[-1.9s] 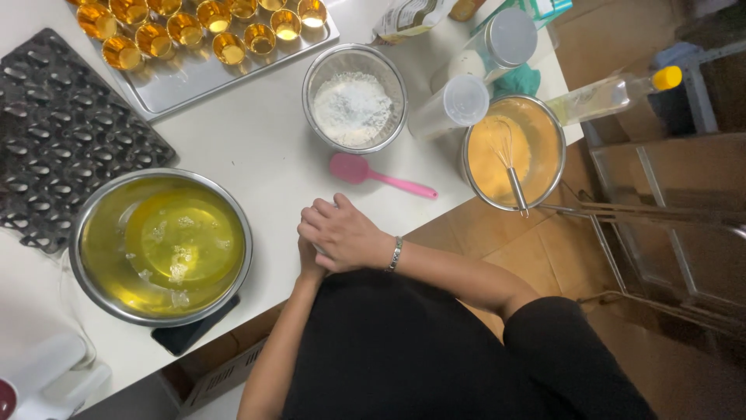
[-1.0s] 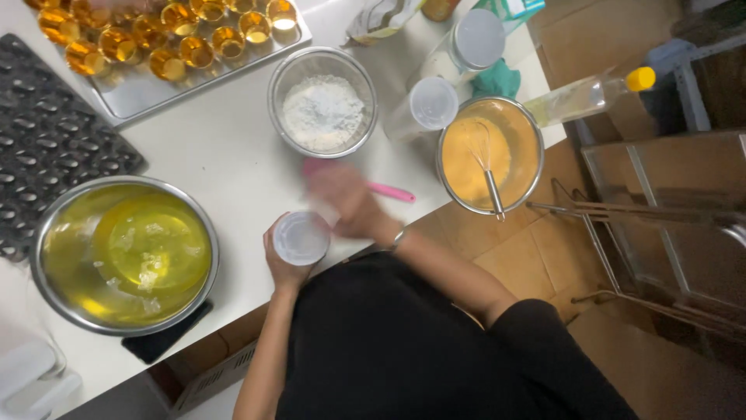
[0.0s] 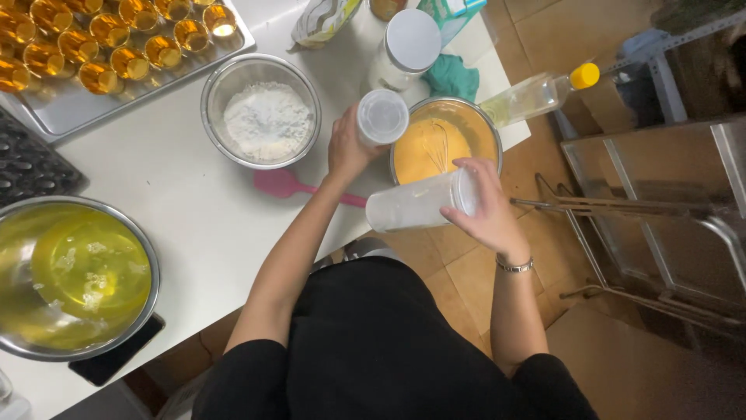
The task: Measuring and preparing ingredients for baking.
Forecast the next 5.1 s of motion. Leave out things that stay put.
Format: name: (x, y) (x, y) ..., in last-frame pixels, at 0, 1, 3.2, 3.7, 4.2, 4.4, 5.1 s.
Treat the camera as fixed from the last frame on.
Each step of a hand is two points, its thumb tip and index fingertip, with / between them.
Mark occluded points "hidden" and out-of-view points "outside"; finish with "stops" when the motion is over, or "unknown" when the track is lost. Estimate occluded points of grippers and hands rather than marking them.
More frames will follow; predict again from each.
translucent lidded plastic container with white contents: (379, 121) (388, 110) stops
tall clear plastic container: (417, 203) (312, 211) (224, 235) stops
round translucent plastic lid: (465, 192) (334, 190) (321, 171) stops
white and yellow flour bag: (324, 21) (324, 21) hidden (180, 263) (207, 259) (211, 262) (215, 261)
left hand: (387, 148)/(360, 101) (320, 237)/(294, 197) (128, 292)/(158, 286) (124, 291)/(131, 281) (167, 269)/(173, 271) (167, 271)/(178, 269) (175, 272)/(184, 263)
right hand: (444, 210)/(457, 163) (320, 202)/(325, 173) unknown

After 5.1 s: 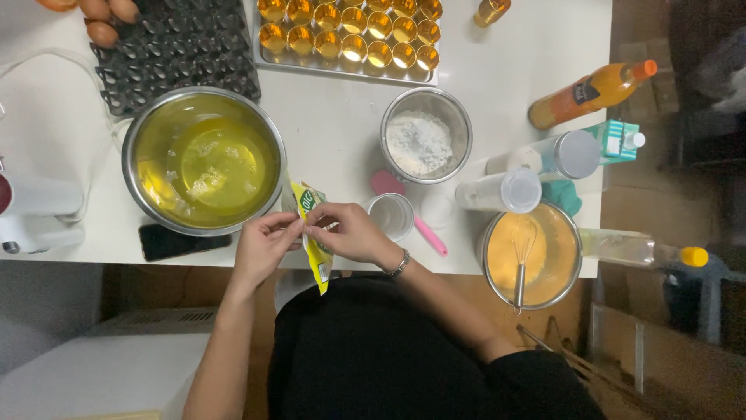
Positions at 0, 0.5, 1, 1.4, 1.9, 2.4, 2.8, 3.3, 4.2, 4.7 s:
white and yellow flour bag: (311, 231) (312, 230) (310, 228) (313, 227) (318, 232) (321, 229) (310, 235) (281, 272) (286, 221) (313, 210)
left hand: (298, 223)/(301, 220) (300, 225)/(303, 217) (304, 225)/(307, 217) (313, 225)/(311, 229) (318, 234)/(309, 237) (308, 243)/(300, 246) (279, 258)/(271, 268) (240, 316)/(244, 320) (260, 240)/(235, 204) (272, 232)/(235, 178)
right hand: (309, 230)/(308, 225) (307, 235)/(313, 218) (309, 233)/(311, 211) (316, 234)/(318, 220) (322, 238)/(332, 238) (338, 227)/(349, 229) (347, 212)/(346, 204) (294, 242)/(292, 238) (393, 181)/(385, 173) (401, 191)/(402, 182)

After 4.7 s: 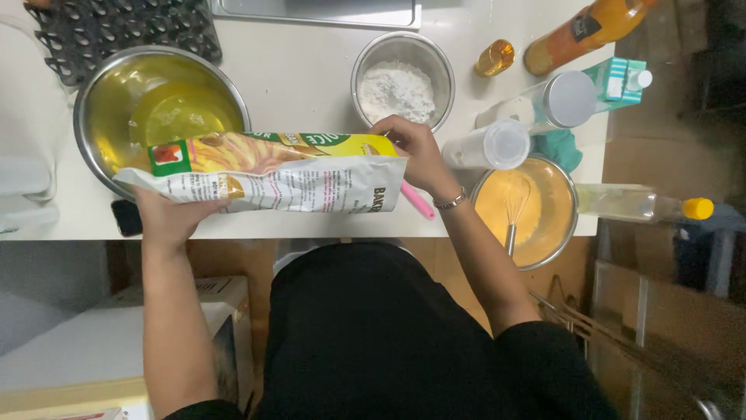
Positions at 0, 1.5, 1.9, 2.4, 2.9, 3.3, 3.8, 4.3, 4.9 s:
white and yellow flour bag: (274, 173) (281, 162) (291, 159) (295, 159) (298, 151) (299, 148) (281, 141) (236, 153) (236, 151)
left hand: (230, 198)/(184, 141) (236, 179)/(209, 134) (245, 182)/(214, 126) (254, 181)/(219, 119) (255, 172)/(217, 114) (255, 168)/(215, 109) (225, 153)/(202, 113) (183, 158)/(143, 107) (181, 160)/(148, 110)
right hand: (372, 149)/(372, 139) (380, 163)/(382, 150) (383, 163)/(385, 152) (386, 164)/(390, 152) (384, 160)/(389, 149) (385, 158)/(389, 148) (384, 158)/(384, 148) (371, 152)/(368, 141) (375, 177)/(382, 144)

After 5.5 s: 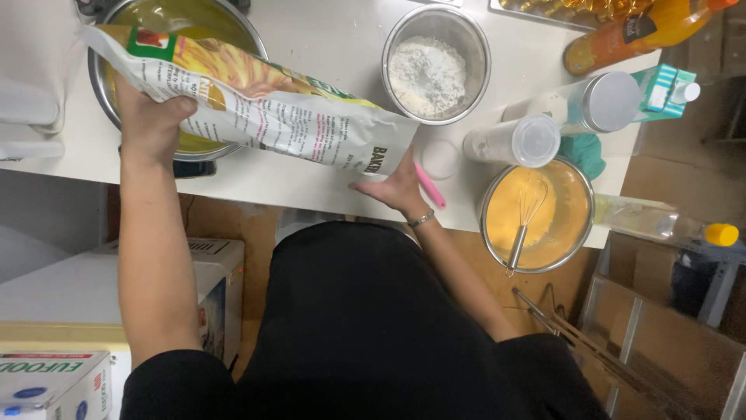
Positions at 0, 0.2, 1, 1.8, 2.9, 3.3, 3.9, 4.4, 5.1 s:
white and yellow flour bag: (262, 105) (251, 105) (280, 115) (269, 101) (288, 145) (249, 125) (263, 111) (260, 113) (251, 109)
left hand: (202, 102)/(175, 49) (192, 101)/(167, 48) (220, 100)/(208, 74) (212, 94)/(195, 58) (200, 133)/(236, 109) (171, 119)/(148, 63) (204, 109)/(183, 59) (206, 106)/(191, 66) (197, 105)/(175, 56)
right hand: (352, 187)/(389, 128) (354, 172)/(397, 119) (361, 173)/(387, 125) (359, 175)/(377, 140) (378, 185)/(416, 120) (438, 184)/(456, 111) (378, 200)/(413, 108) (394, 136)/(400, 120) (385, 141)/(388, 126)

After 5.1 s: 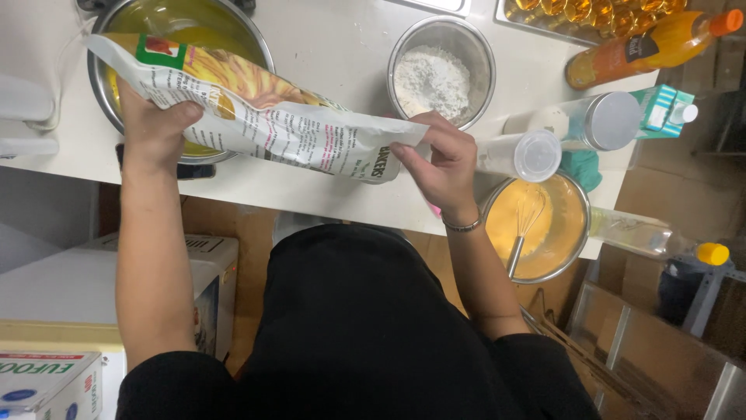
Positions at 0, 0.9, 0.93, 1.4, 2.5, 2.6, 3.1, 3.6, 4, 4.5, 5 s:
white and yellow flour bag: (259, 113) (258, 116) (258, 116) (257, 114) (280, 110) (278, 107) (284, 95) (327, 102) (370, 125) stops
left hand: (204, 107)/(183, 56) (200, 108)/(183, 52) (200, 109)/(184, 54) (201, 107)/(182, 48) (226, 103)/(216, 72) (226, 103)/(218, 73) (227, 92)/(215, 59) (292, 101)/(274, 63) (358, 125)/(342, 74) (314, 93)/(355, 68) (350, 130)/(340, 92)
right hand: (391, 150)/(395, 135) (386, 155)/(385, 136) (386, 154)/(385, 136) (385, 156)/(385, 139) (382, 157)/(382, 147) (383, 156)/(382, 146) (382, 151)/(382, 142) (384, 154)/(386, 138) (387, 151)/(384, 131) (389, 158)/(391, 136) (383, 156)/(393, 116)

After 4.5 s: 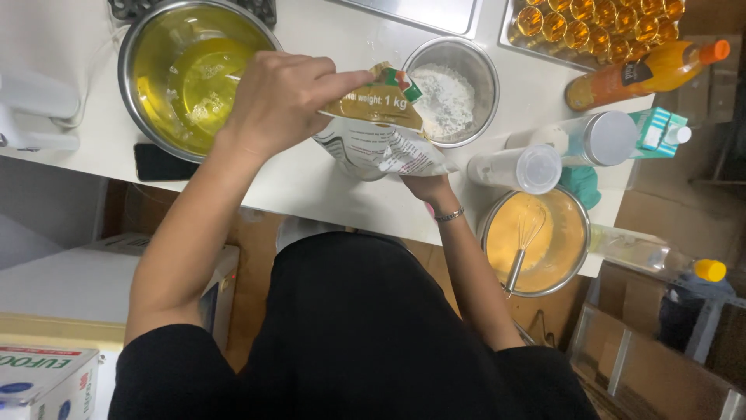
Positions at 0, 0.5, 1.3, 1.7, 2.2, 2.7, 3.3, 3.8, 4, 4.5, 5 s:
white and yellow flour bag: (375, 126) (376, 130) (379, 119) (375, 121) (381, 127) (375, 128) (366, 129) (383, 130) (386, 129) (371, 103) (367, 101)
left hand: (327, 96)/(367, 73) (358, 133)/(350, 97) (347, 100)/(358, 90) (343, 101)/(354, 90) (355, 165)/(359, 82) (328, 116)/(336, 103) (301, 148)/(342, 71) (333, 142)/(363, 73) (351, 165)/(377, 65) (331, 121)/(332, 90) (328, 120)/(335, 93)
right hand: (393, 165)/(395, 144) (387, 162)/(398, 124) (386, 160)/(398, 120) (382, 161)/(395, 120) (398, 158)/(402, 134) (400, 157)/(404, 135) (399, 155)/(396, 146) (395, 154)/(401, 129) (394, 149)/(403, 125) (390, 151)/(402, 118) (386, 151)/(402, 109)

